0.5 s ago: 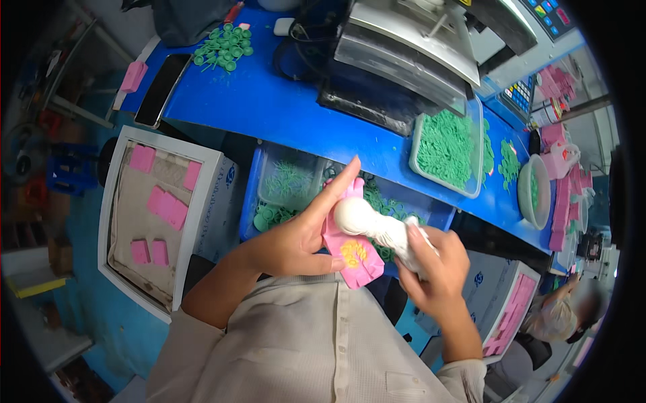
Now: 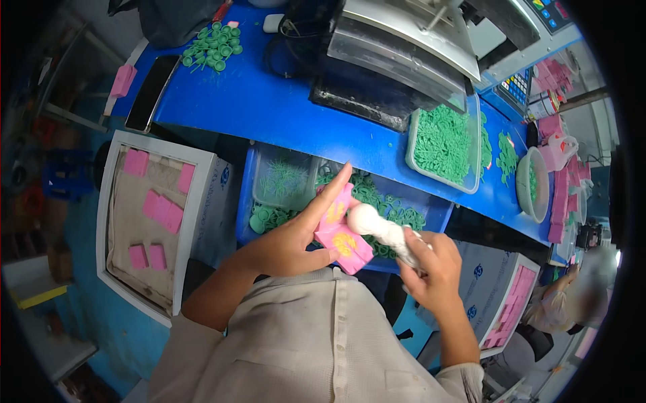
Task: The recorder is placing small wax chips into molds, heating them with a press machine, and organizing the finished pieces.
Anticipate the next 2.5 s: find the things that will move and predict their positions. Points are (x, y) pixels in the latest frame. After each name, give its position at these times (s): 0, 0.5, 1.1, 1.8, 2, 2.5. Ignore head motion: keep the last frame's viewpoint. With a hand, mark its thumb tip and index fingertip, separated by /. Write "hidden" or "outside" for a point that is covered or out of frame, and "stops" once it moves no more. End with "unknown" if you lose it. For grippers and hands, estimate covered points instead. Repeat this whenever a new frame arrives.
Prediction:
pink two-part mold: (340, 230) (348, 238) (351, 247) (498, 276) (415, 305) (353, 213)
white cloth powder pouch: (388, 233) (410, 245) (444, 253) stops
flat metal sheet: (396, 66) (396, 66) (396, 66) (383, 150) (351, 214) (326, 235)
pink rectangular mold: hidden hidden hidden (401, 77) (375, 168) (358, 140)
left hand: (337, 253)/(345, 169) (347, 253)/(349, 218) (355, 227)/(357, 218) (312, 230)/(324, 235) (297, 288)/(298, 293) (294, 297)/(300, 298)
right hand: (405, 261)/(404, 233) (379, 259)/(393, 217) (341, 273)/(366, 218) (482, 303)/(506, 225) (409, 356)/(402, 258) (343, 245)/(367, 184)

